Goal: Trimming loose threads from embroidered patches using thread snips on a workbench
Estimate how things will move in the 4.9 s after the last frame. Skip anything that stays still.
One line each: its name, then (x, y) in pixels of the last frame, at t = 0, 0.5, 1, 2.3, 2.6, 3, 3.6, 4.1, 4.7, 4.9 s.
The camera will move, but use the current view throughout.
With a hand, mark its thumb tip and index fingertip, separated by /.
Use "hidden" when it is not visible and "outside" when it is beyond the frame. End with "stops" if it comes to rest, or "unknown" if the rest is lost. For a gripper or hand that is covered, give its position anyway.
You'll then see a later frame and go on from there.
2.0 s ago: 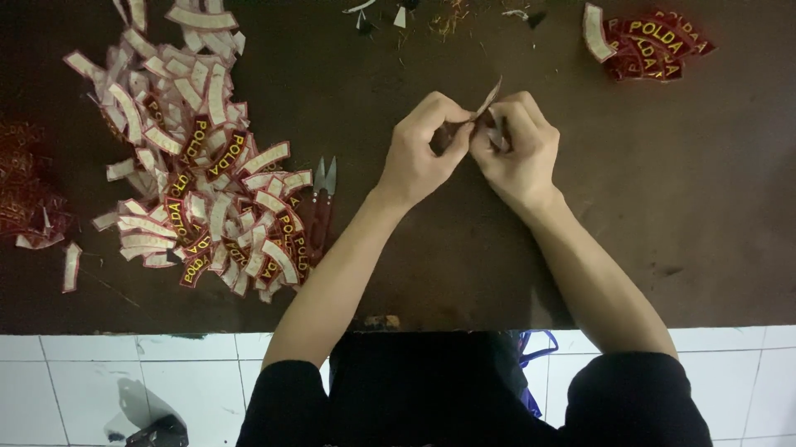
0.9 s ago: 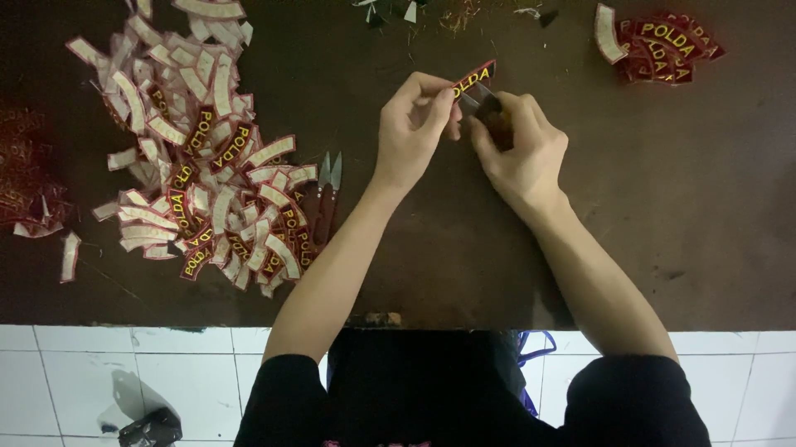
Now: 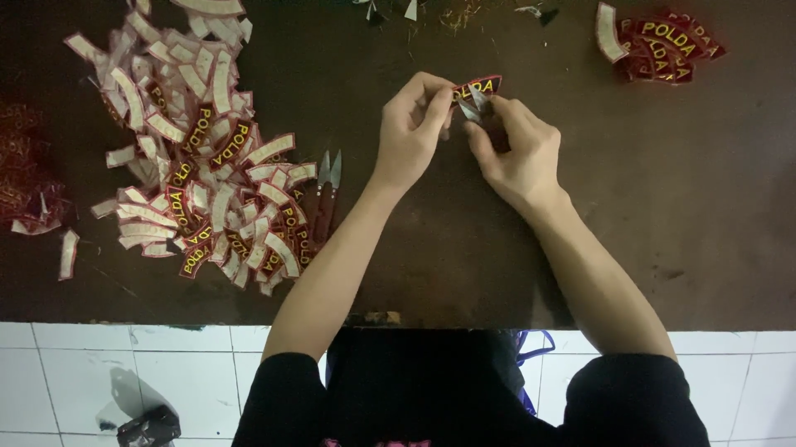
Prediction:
red curved POLDA patch: (470, 89) (464, 86) (469, 84) (473, 100) (474, 94) (468, 89) (468, 90) (476, 109) (473, 107) (463, 98)
dark-handled thread snips: (484, 113) (482, 109) (481, 108) (488, 103) (489, 104) (485, 109) (485, 107) (520, 115) (529, 104) (523, 109)
left hand: (449, 92)/(455, 104) (443, 90)/(453, 98) (449, 92)/(454, 107) (465, 100)/(480, 92) (461, 100)/(477, 90) (455, 96)/(464, 97) (453, 97)/(463, 99) (470, 114)/(478, 111) (472, 108)/(479, 111) (462, 101)/(470, 104)
right hand: (472, 123)/(485, 104) (475, 120)/(483, 106) (476, 120)/(484, 108) (486, 115)/(482, 94) (482, 116)/(489, 102) (476, 124)/(487, 108) (478, 122)/(488, 108) (484, 109)/(492, 104) (507, 95)/(496, 126) (505, 105)/(503, 125)

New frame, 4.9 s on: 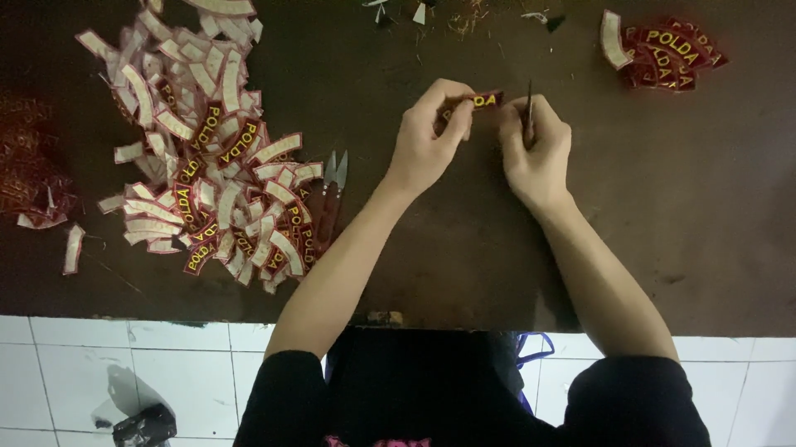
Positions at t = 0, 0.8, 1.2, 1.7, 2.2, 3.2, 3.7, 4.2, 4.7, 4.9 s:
dark-handled thread snips: (529, 114) (499, 113) (507, 115) (512, 131) (502, 121) (496, 110) (496, 111) (491, 115) (492, 120) (525, 127)
left hand: (469, 105)/(477, 109) (458, 94)/(473, 93) (468, 104)/(477, 106) (482, 118)/(488, 114) (454, 96)/(465, 99) (456, 100)/(464, 95) (463, 102)/(469, 110) (458, 100)/(465, 106) (462, 105)/(468, 114) (470, 113)/(472, 125)
right hand: (511, 110)/(508, 130) (486, 121)/(503, 119) (490, 123)/(510, 106) (497, 117)/(500, 117) (483, 133)/(507, 108) (483, 122)/(500, 111) (483, 124)/(502, 111) (483, 126)/(495, 118) (487, 125)/(490, 125) (493, 125)/(508, 92)

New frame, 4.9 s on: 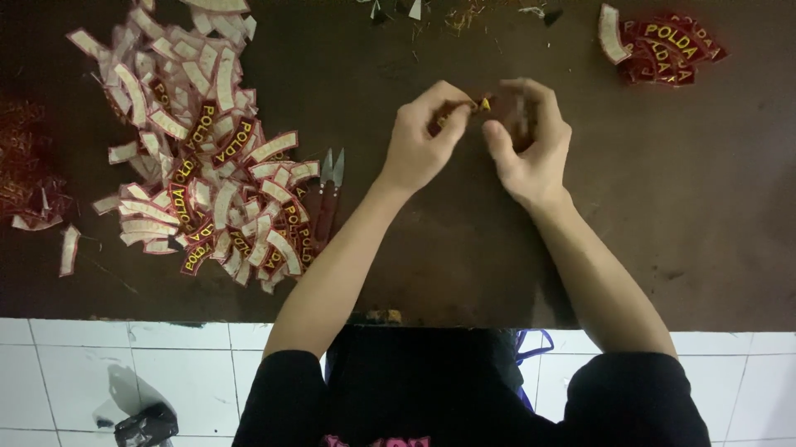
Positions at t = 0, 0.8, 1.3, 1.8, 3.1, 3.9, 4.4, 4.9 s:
red curved POLDA patch: (465, 109) (478, 111) (486, 93) (481, 94) (483, 83) (481, 76) (484, 84) (484, 94)
dark-handled thread snips: (522, 122) (531, 108) (538, 104) (485, 111) (485, 111) (474, 116) (475, 115) (473, 124)
left hand: (466, 109)/(468, 121) (415, 78)/(427, 107) (458, 98)/(468, 96) (453, 97)/(453, 111) (453, 96)/(462, 105) (447, 91)/(459, 100) (448, 91)/(456, 109) (450, 91)/(455, 112)
right hand: (490, 120)/(505, 87) (504, 103)/(501, 117) (511, 100)/(505, 104) (476, 126)/(497, 109) (476, 126)/(490, 112) (470, 128)/(482, 121) (473, 128)/(485, 126) (469, 126)/(484, 133)

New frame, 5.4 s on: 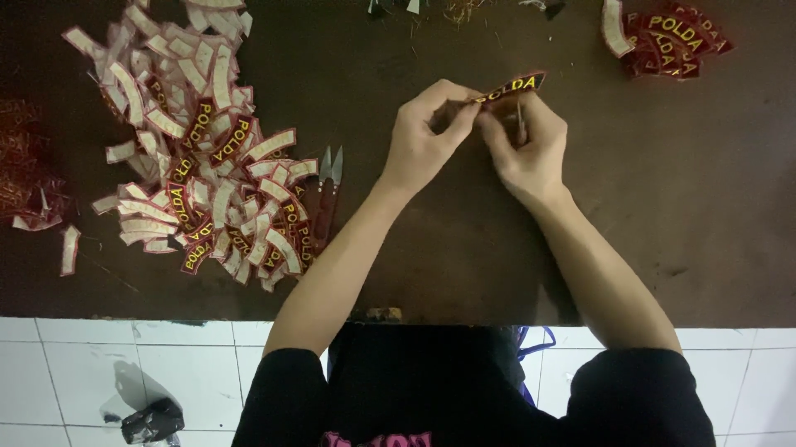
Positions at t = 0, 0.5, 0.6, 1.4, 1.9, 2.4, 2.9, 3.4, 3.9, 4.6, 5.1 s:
red curved POLDA patch: (510, 87) (510, 82) (496, 69) (479, 80) (477, 77) (480, 77) (475, 77) (475, 83) (473, 81) (476, 85) (481, 92)
dark-handled thread snips: (520, 124) (521, 127) (532, 119) (498, 101) (494, 102) (496, 101) (494, 102) (491, 105) (486, 104) (485, 105) (530, 110)
left hand: (475, 106)/(483, 106) (474, 104)/(486, 93) (460, 92)/(472, 90) (458, 90)/(471, 101) (460, 92)/(473, 89) (462, 92)/(469, 82) (456, 91)/(462, 92) (458, 90)/(456, 104) (458, 87)/(459, 101) (457, 87)/(461, 103) (470, 96)/(474, 99)
right hand: (484, 114)/(488, 111) (496, 125)/(504, 141) (512, 119)/(530, 141) (487, 117)/(505, 98) (485, 111)/(500, 100) (483, 115)/(497, 94) (481, 114)/(497, 100) (479, 117)/(493, 97) (486, 111)/(483, 109) (479, 115)/(487, 102) (510, 99)/(513, 113)

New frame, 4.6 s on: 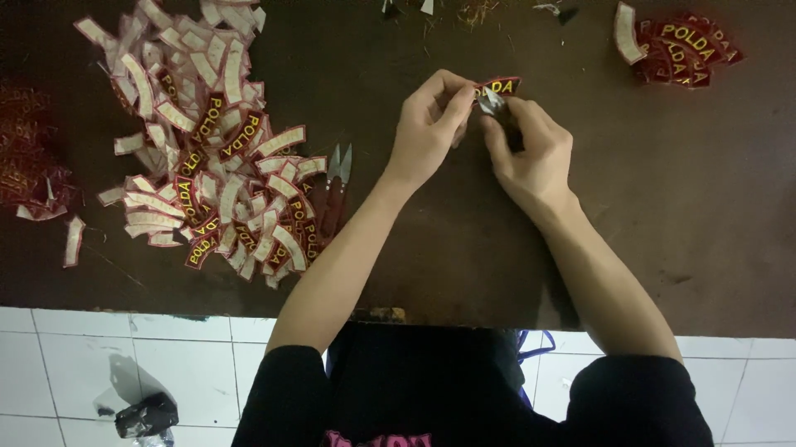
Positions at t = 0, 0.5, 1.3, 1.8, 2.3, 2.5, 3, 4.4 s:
red curved POLDA patch: (489, 88) (493, 95) (493, 91) (504, 105) (493, 83) (492, 85) (494, 93) (505, 87)
dark-handled thread snips: (496, 108) (542, 115) (512, 126) (522, 126) (514, 119) (499, 113) (548, 114) (574, 93)
left hand: (470, 90)/(473, 106) (482, 99)/(486, 102) (479, 98)/(484, 99) (493, 115)/(501, 113) (473, 96)/(480, 97) (472, 94)/(479, 97) (475, 97)/(483, 101) (467, 85)/(479, 108)
right hand: (490, 118)/(499, 105) (521, 103)/(524, 117) (494, 128)/(513, 121) (506, 111)/(510, 117) (498, 118)/(513, 113) (487, 122)/(502, 106) (519, 102)/(533, 81) (538, 88)/(531, 100)

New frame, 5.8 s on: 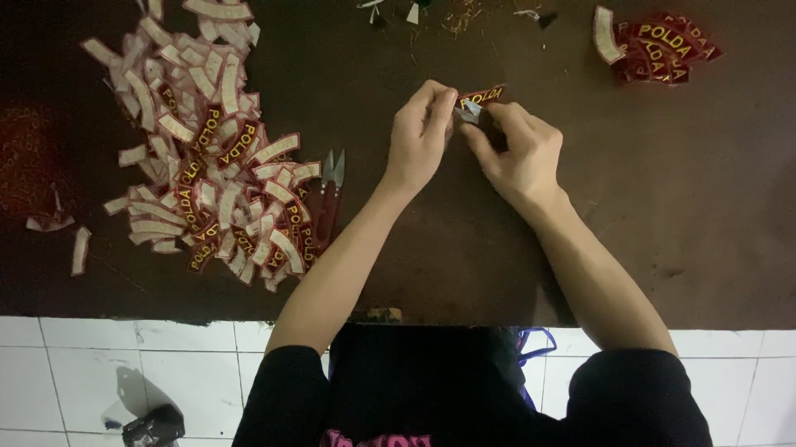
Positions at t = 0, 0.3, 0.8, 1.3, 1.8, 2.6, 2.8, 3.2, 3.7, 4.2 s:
red curved POLDA patch: (479, 97) (478, 99) (479, 98) (480, 97) (496, 95) hidden hidden hidden hidden hidden
dark-handled thread snips: (478, 115) (475, 116) (485, 111) (484, 113) (547, 102) (527, 97) (529, 97) (521, 97) (516, 98) (506, 134)
red curved POLDA patch: hidden hidden hidden hidden hidden hidden hidden (263, 141) (225, 83) (442, 111)
left hand: (451, 96)/(456, 118) (450, 94)/(452, 119) (450, 95)/(453, 117) (452, 97)/(460, 112) (472, 107)/(471, 116) (437, 102)/(440, 102) (328, 137)/(326, 127) (314, 155)/(308, 151) (261, 95)/(251, 98) (422, 96)/(415, 98)
right hand: (468, 122)/(484, 117) (467, 122)/(481, 120) (475, 119)/(488, 112) (478, 118)/(484, 117) (517, 87)/(517, 107) (520, 97)/(527, 73) (521, 103)/(523, 86) (511, 105)/(519, 85) (510, 104)/(514, 91) (475, 132)/(473, 130)

